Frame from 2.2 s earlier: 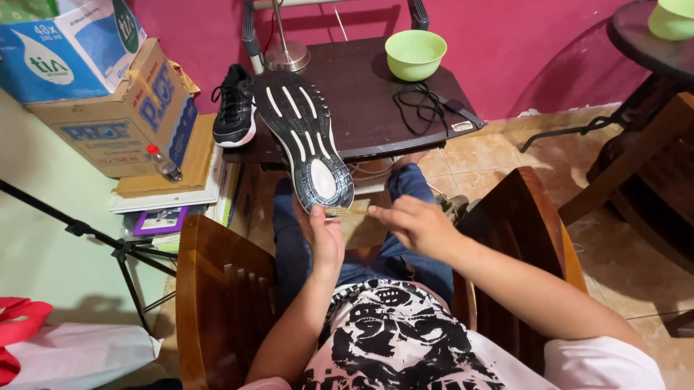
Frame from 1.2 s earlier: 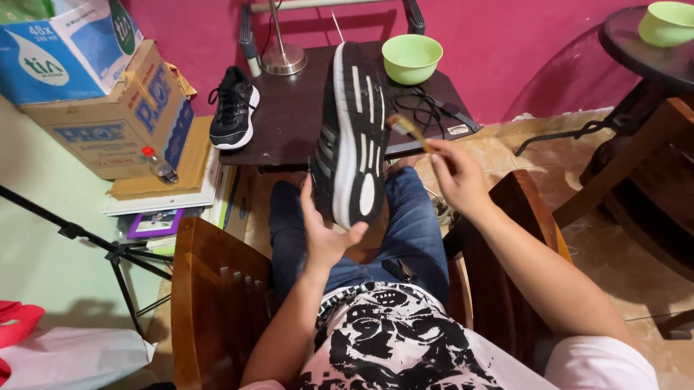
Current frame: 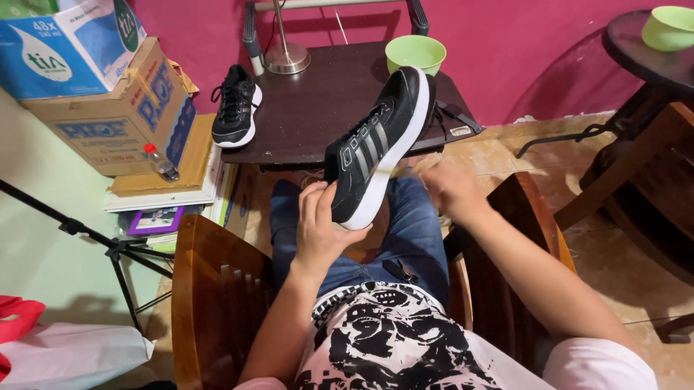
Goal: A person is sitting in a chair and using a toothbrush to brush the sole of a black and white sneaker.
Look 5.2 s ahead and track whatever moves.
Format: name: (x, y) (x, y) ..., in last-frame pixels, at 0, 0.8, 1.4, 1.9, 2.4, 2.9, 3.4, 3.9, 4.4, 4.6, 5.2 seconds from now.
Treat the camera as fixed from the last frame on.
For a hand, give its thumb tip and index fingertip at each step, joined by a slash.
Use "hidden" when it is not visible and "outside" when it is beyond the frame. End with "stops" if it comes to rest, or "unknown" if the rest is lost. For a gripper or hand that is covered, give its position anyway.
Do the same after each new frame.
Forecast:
black and white sneaker: (377, 146) (370, 147) (366, 145) (349, 141) (329, 134) (331, 135) (350, 139) (352, 140) (380, 154) (362, 145) (362, 114)
yellow toothbrush: (410, 167) (421, 145) (410, 158) (394, 179) (407, 161) (400, 163) (381, 185) (399, 152) (449, 112) (402, 154) (416, 153)
left hand: (368, 219)/(334, 185) (365, 217)/(333, 184) (362, 214)/(334, 185) (358, 209)/(316, 177) (344, 203)/(298, 175) (346, 204)/(298, 174) (358, 209)/(311, 176) (357, 211)/(311, 177) (370, 227)/(327, 187) (360, 217)/(314, 178) (346, 191)/(311, 137)
right hand: (423, 185)/(419, 184) (446, 158)/(433, 152) (429, 172)/(427, 173) (415, 186)/(405, 184) (423, 183)/(412, 165) (414, 177)/(406, 167) (398, 197)/(388, 186) (419, 174)/(410, 158) (467, 146)/(460, 125) (427, 177)/(420, 167) (435, 166)/(428, 156)

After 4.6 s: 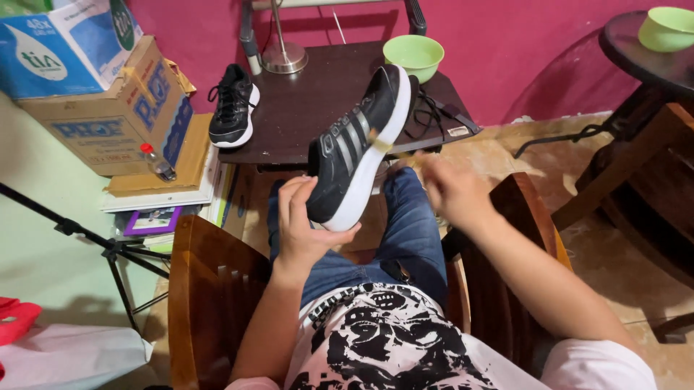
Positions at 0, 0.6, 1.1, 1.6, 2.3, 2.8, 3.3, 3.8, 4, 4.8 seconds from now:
black and white sneaker: (360, 146) (359, 115) (351, 125) (350, 130) (341, 120) (355, 155) (340, 162) (345, 155) (347, 149) (343, 142)
yellow toothbrush: (400, 155) (414, 154) (401, 145) (400, 158) (408, 154) (376, 185) (369, 195) (381, 167) (374, 175) (394, 150)
left hand: (358, 218)/(312, 179) (343, 192)/(308, 138) (333, 201)/(303, 153) (333, 203)/(299, 153) (333, 197)/(282, 139) (350, 216)/(305, 158) (348, 209)/(314, 158) (360, 182)/(333, 132) (367, 180)/(341, 124) (363, 165)/(331, 119)
right hand: (425, 178)/(417, 168) (433, 166)/(426, 156) (424, 168)/(414, 152) (427, 174)/(419, 165) (409, 178)/(403, 198) (400, 200)/(388, 191) (398, 199)/(388, 190) (404, 179)/(398, 167) (394, 187)/(388, 177) (414, 169)/(408, 155)

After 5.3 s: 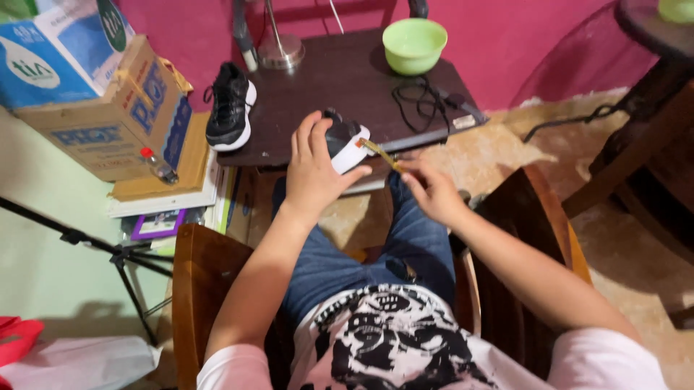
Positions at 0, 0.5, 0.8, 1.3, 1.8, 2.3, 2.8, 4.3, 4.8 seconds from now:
black and white sneaker: (345, 141) (333, 141) (334, 144) (331, 144) (305, 157) (316, 169) (319, 153) (305, 132) (342, 104)
yellow toothbrush: (383, 155) (376, 163) (376, 164) (372, 160) (348, 162) (350, 167) (333, 194) (423, 143) (398, 171)
left hand: (367, 171)/(328, 122) (356, 172)/(314, 125) (356, 172)/(314, 126) (350, 166)/(313, 134) (287, 161)/(268, 158) (265, 198)/(290, 188) (258, 202)/(293, 182) (317, 194)/(272, 155) (325, 153)/(345, 136)
right hand: (403, 175)/(396, 160) (392, 182)/(385, 168) (391, 181)/(385, 168) (388, 184)/(381, 168) (355, 189)/(355, 173) (367, 186)/(362, 173) (361, 203)/(352, 195) (422, 164)/(422, 157) (404, 187)/(400, 184)

